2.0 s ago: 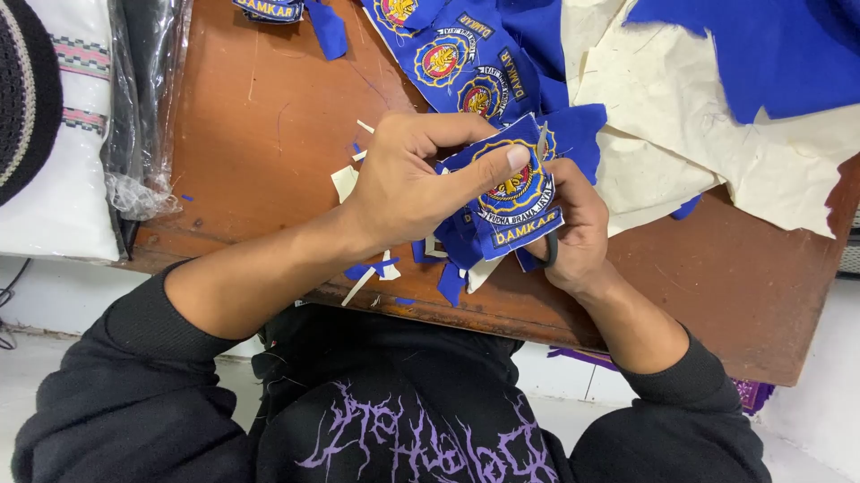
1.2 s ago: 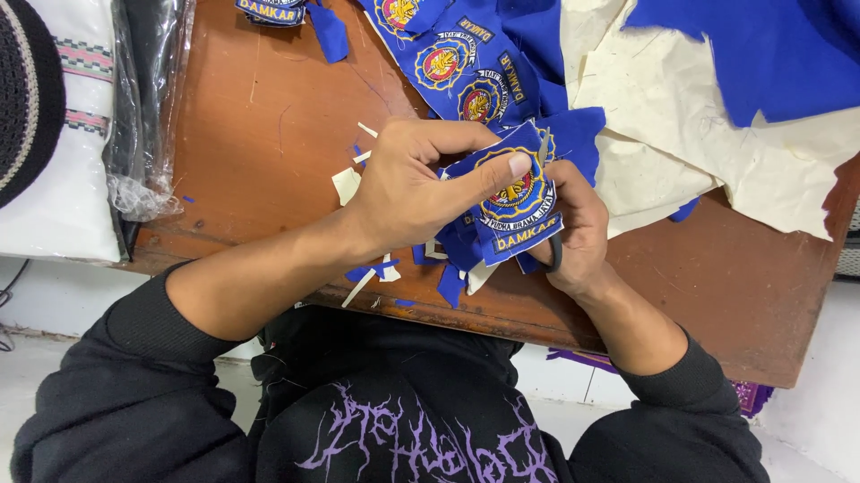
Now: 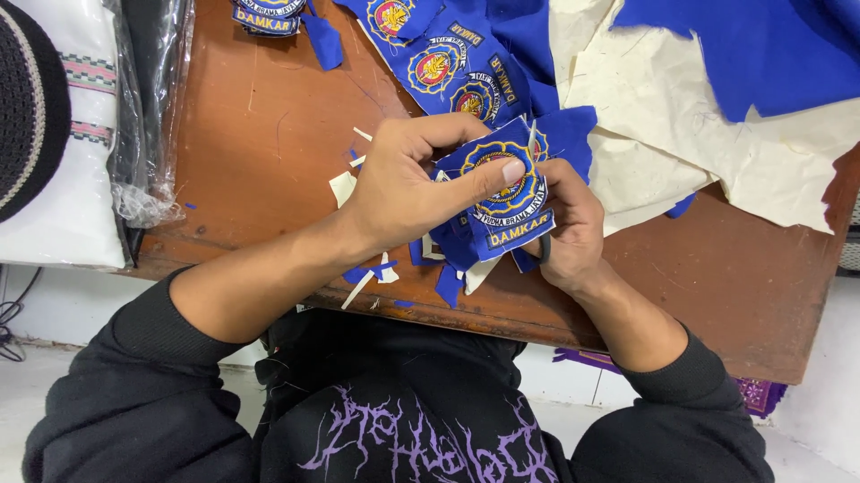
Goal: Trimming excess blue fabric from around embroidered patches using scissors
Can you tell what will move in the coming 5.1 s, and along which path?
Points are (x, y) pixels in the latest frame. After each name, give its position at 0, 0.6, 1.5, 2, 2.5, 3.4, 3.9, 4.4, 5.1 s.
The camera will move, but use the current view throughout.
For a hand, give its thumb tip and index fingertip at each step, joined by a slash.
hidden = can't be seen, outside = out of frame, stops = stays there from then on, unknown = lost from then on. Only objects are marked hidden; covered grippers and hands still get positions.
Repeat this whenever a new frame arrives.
blue embroidered DAMKAR patch: (503, 188) (500, 188) (488, 153) (480, 107) (465, 115) (463, 116) (459, 116) (461, 117) (467, 124)
black-handled scissors: (540, 201) (537, 193) (532, 192) (525, 178) (517, 184) (514, 185) stops
left hand: (516, 166)/(494, 174) (516, 166)/(492, 176) (505, 141)/(504, 132) (494, 121)/(502, 94) (505, 128)/(487, 142) (498, 130)/(495, 124) (490, 125)/(490, 127) (491, 123)/(484, 141) (493, 131)/(495, 131)
right hand: (508, 225)/(518, 181) (508, 227)/(516, 177) (510, 210)/(516, 176) (505, 200)/(509, 172) (495, 205)/(498, 179) (494, 205)/(500, 182) (491, 206)/(496, 182) (496, 212)/(495, 182) (502, 211)/(495, 179)

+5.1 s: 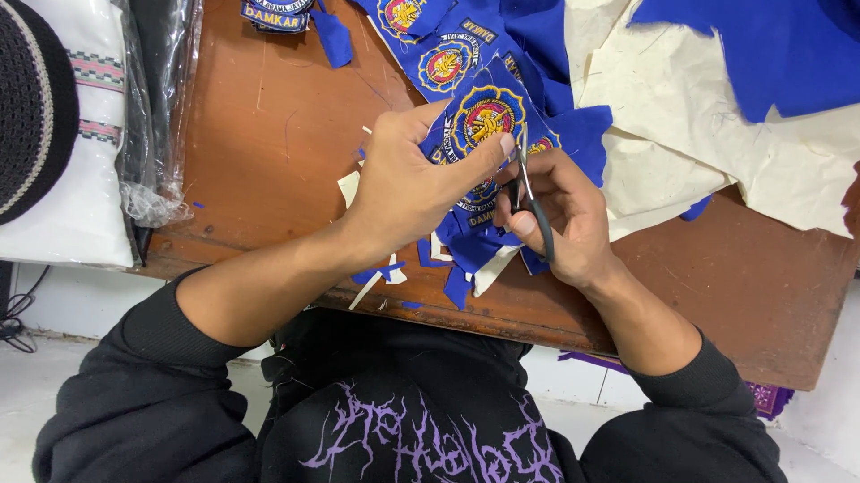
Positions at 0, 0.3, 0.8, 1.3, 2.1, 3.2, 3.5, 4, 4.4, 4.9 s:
blue embroidered DAMKAR patch: (480, 126) (483, 130) (485, 131) (484, 132) (483, 129) (478, 169) stops
left hand: (507, 134)/(509, 134) (510, 137)/(513, 138) (516, 141)/(511, 141) (514, 140)/(513, 142) (513, 137)/(510, 142) (514, 157)/(495, 183) (514, 164)/(475, 189) (513, 161)/(462, 187) (510, 160)/(471, 183) (513, 159)/(492, 182)
right hand: (514, 215)/(507, 182) (509, 211)/(510, 179) (516, 216)/(508, 184) (515, 215)/(508, 186) (512, 217)/(507, 185) (519, 234)/(509, 200) (522, 240)/(506, 201) (521, 240)/(505, 203) (516, 239)/(503, 200) (514, 239)/(505, 199)

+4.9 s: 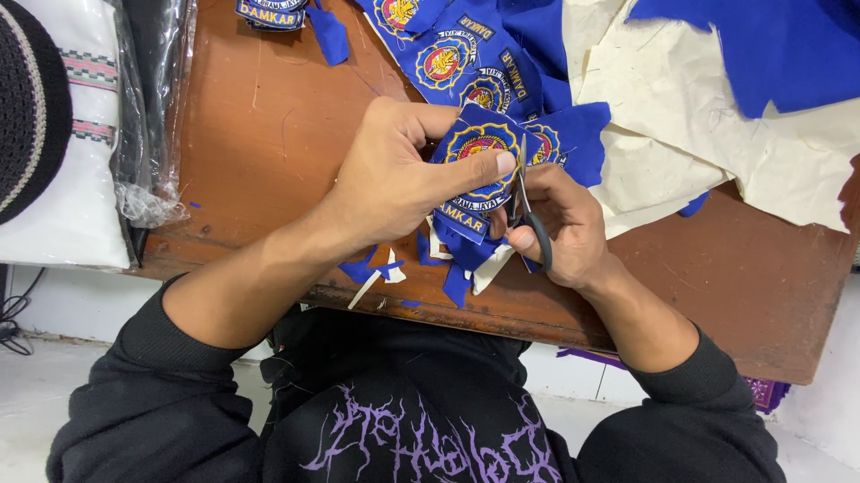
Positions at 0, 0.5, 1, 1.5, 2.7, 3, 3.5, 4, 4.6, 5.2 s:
left hand: (512, 157)/(492, 181) (514, 155)/(494, 178) (513, 163)/(478, 189) (512, 161)/(459, 190) (514, 160)/(483, 188) (518, 161)/(479, 190) (519, 162)/(463, 193) (519, 162)/(475, 192) (518, 162)/(478, 189) (518, 158)/(487, 186)

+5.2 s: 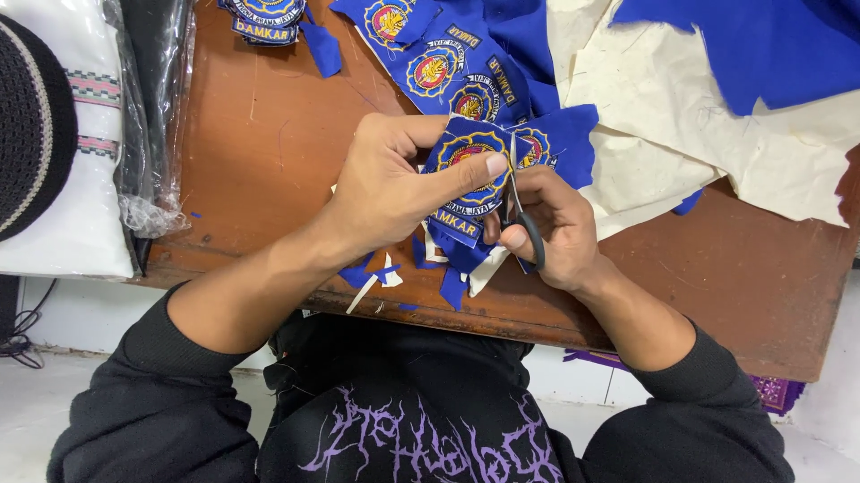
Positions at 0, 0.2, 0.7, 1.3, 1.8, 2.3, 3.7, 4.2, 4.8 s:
left hand: (501, 160)/(473, 188) (501, 162)/(471, 189) (501, 160)/(460, 194) (502, 167)/(487, 188) (503, 168)/(472, 196) (505, 168)/(473, 196) (494, 167)/(464, 180) (493, 163)/(449, 190) (495, 166)/(475, 192)

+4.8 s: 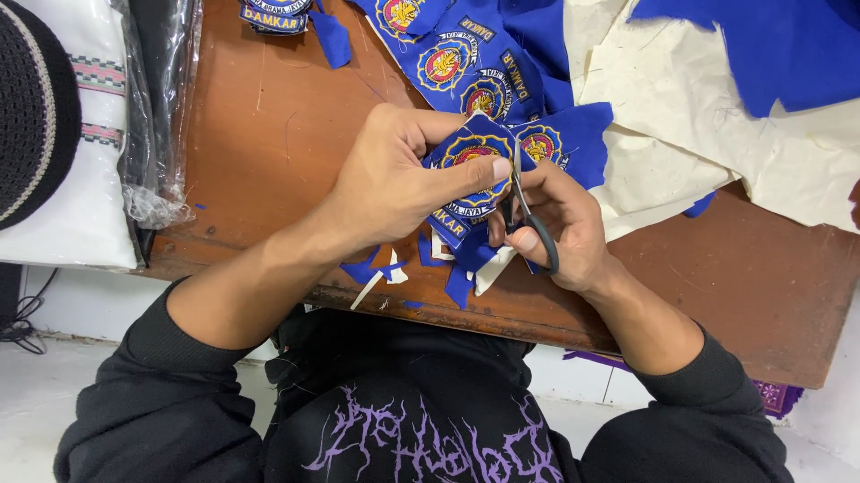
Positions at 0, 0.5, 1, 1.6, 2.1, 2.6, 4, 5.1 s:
left hand: (510, 165)/(487, 192) (511, 163)/(443, 187) (512, 166)/(497, 188) (512, 168)/(493, 193) (510, 173)/(497, 194) (512, 183)/(508, 206) (513, 185)/(524, 192) (512, 174)/(504, 191)

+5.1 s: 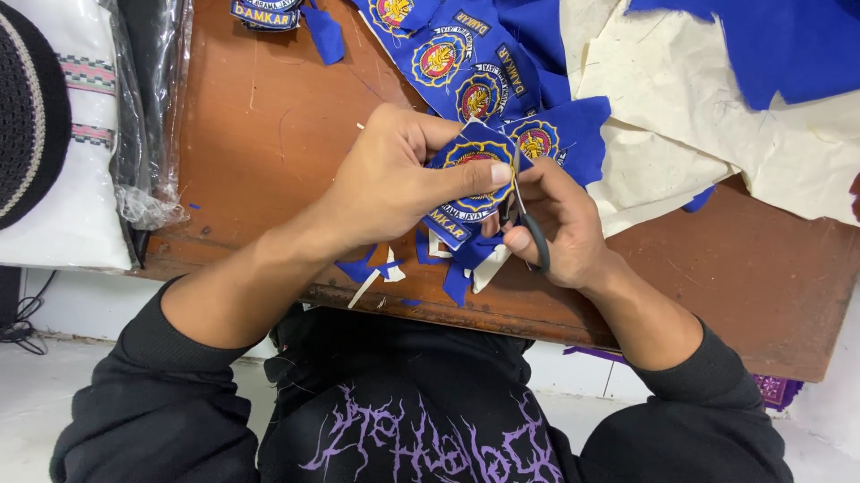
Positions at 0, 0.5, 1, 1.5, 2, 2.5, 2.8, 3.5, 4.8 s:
left hand: (509, 172)/(501, 189) (503, 154)/(476, 183) (501, 166)/(442, 191) (505, 167)/(451, 198) (505, 167)/(440, 195) (504, 167)/(463, 199) (504, 168)/(453, 199) (503, 167)/(459, 199) (504, 171)/(476, 198)
right hand: (511, 242)/(507, 194) (516, 234)/(505, 197) (518, 245)/(509, 207) (518, 244)/(508, 205) (516, 242)/(506, 203) (517, 244)/(505, 206) stops

